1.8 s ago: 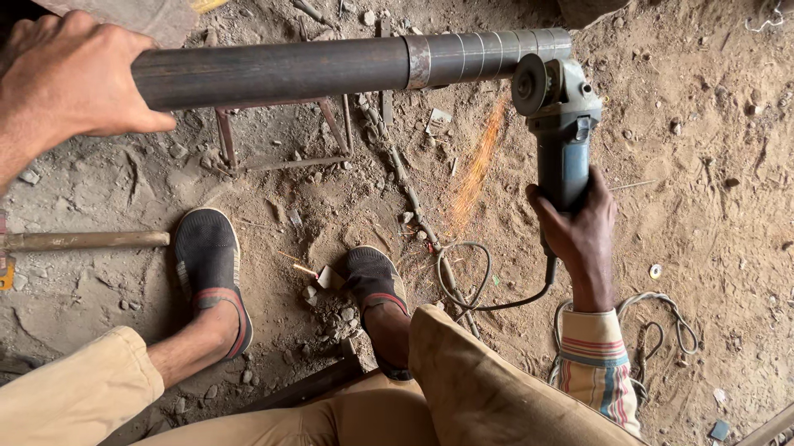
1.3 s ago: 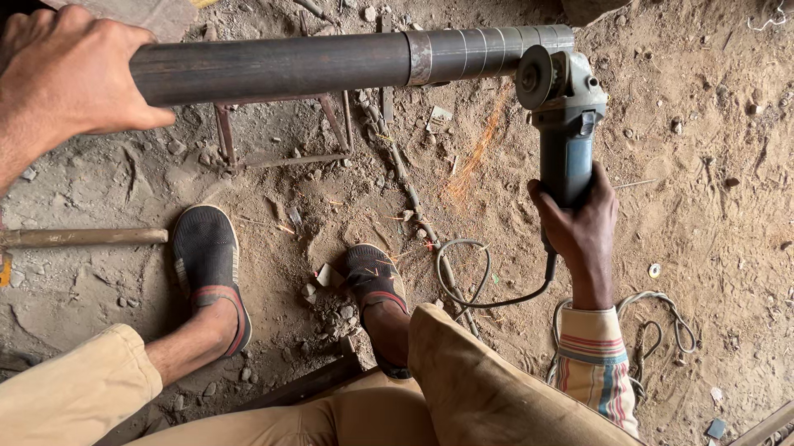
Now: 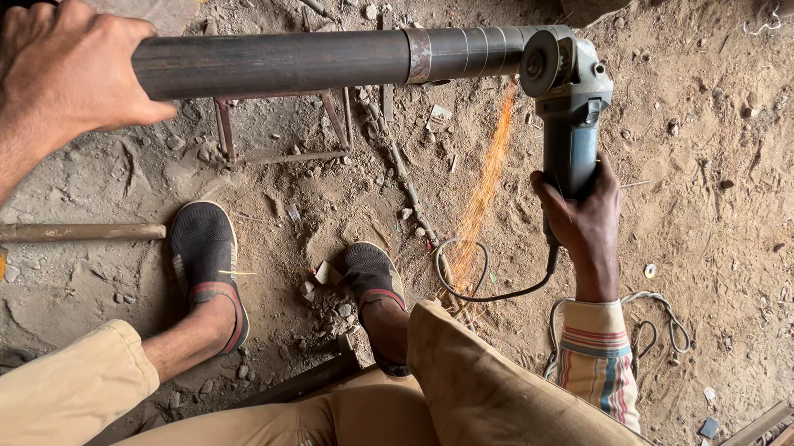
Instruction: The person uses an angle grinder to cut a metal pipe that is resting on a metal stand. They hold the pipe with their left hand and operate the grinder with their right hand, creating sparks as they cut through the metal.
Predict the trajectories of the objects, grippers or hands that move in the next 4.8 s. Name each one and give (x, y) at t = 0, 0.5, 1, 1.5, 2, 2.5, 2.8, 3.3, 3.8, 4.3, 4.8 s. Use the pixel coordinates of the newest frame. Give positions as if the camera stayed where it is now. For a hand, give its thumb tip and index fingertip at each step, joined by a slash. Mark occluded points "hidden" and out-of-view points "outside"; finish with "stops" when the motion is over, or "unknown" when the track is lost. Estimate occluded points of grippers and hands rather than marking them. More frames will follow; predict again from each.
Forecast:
dark metal pipe with chalk rings: (335, 61) (337, 60) (335, 62) (335, 61) (333, 64) (333, 64) (333, 64) (328, 64) (320, 70) (324, 78) (320, 66)
blue and grey angle grinder: (569, 123) (573, 123) (569, 125) (570, 125) (568, 124) (569, 121) (569, 124) (560, 173) (534, 174) (565, 210) (544, 147)
left hand: (157, 109)/(141, 41) (162, 107)/(136, 43) (161, 109)/(135, 51) (161, 107)/(134, 55) (164, 106)/(133, 58) (165, 103)/(134, 58) (162, 107)/(136, 56) (149, 110)/(137, 59) (140, 123)/(126, 82) (173, 128)/(173, 84) (159, 114)/(164, 70)
right hand: (537, 179)/(567, 164) (538, 180)/(570, 165) (535, 182)/(565, 166) (536, 182)/(566, 169) (535, 183)/(567, 167) (535, 179)/(568, 165) (536, 181)/(568, 167) (511, 211)/(534, 194) (495, 212)/(518, 198) (526, 234)/(541, 221) (511, 183)/(540, 172)

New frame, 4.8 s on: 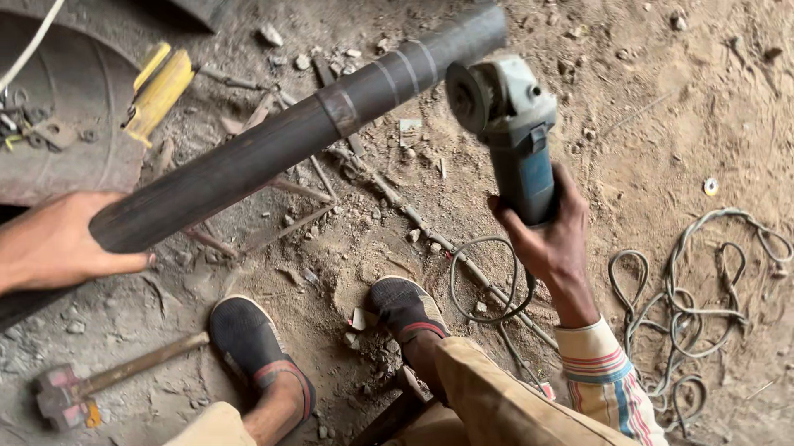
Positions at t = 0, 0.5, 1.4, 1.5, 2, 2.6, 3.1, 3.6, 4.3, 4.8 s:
blue and grey angle grinder: (519, 150) (495, 133) stops
left hand: (146, 265)/(138, 219) (139, 262)/(134, 225) (141, 263)/(132, 225) (141, 263)/(132, 224) (141, 261)/(131, 220) (143, 261)/(126, 230) (143, 260)/(120, 224) (142, 261)/(115, 219) stops
right hand: (495, 204)/(525, 176) (470, 187)/(500, 161) (473, 187)/(503, 161) (473, 188)/(502, 161) (474, 184)/(503, 158) (479, 187)/(510, 158) (482, 191)/(512, 164) stops

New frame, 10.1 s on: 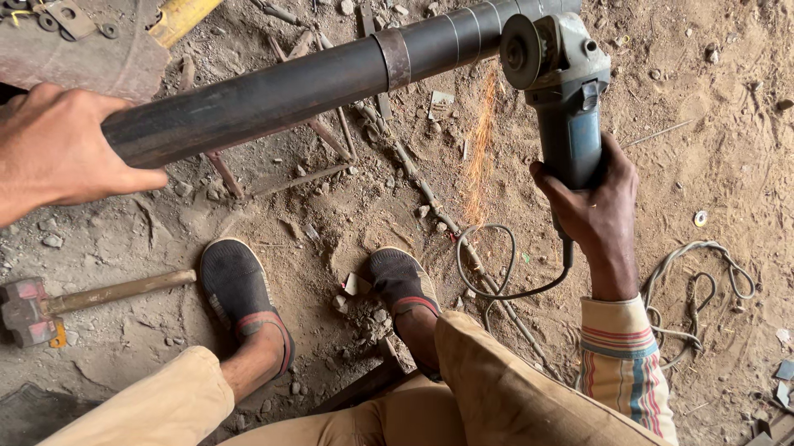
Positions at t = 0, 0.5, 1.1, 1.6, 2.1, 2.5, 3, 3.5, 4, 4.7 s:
left hand: (153, 182)/(128, 129) (154, 177)/(126, 132) (155, 173)/(127, 128) (141, 182)/(119, 136) (145, 183)/(118, 136) (142, 180)/(106, 144) (137, 189)/(120, 130) (138, 192)/(115, 139) (138, 189)/(116, 147) (146, 183)/(116, 133)

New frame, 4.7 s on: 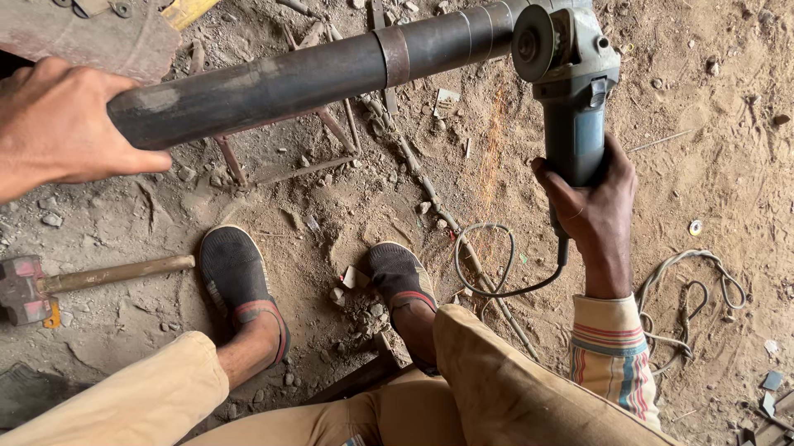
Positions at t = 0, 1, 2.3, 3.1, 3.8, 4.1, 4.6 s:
left hand: (155, 159)/(128, 108) (168, 156)/(144, 110) (165, 156)/(148, 105) (169, 148)/(148, 103) (174, 154)/(159, 99) (164, 158)/(149, 103) (172, 156)/(146, 95)

